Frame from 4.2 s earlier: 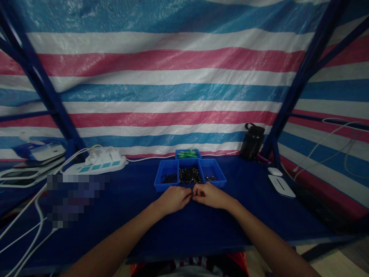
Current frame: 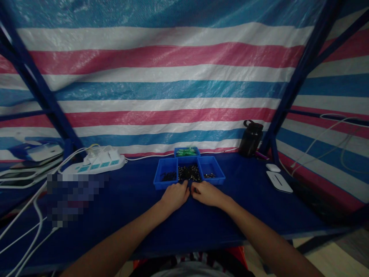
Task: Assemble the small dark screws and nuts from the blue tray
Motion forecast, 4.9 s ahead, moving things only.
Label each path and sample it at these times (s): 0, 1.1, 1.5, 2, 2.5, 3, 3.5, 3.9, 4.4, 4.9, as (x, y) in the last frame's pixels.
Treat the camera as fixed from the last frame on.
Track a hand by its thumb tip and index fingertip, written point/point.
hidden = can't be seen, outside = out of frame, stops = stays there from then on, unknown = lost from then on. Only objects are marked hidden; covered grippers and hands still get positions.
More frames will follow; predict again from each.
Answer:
left hand: (188, 189)/(187, 184) (188, 192)/(187, 189) (189, 193)/(188, 190) (189, 193)/(188, 192) (189, 191)/(188, 193) (189, 190)/(187, 191) (188, 193)/(188, 192) (188, 194)/(188, 195) (190, 192)/(190, 194) (191, 193)/(193, 194)
right hand: (195, 194)/(193, 194) (193, 191)/(190, 180) (195, 188)/(193, 187) (193, 191)/(192, 192) (192, 190)/(193, 194) (192, 191)/(193, 193) (191, 192)/(193, 195) (191, 194)/(193, 196) (192, 194)/(193, 192) (193, 192)/(195, 195)

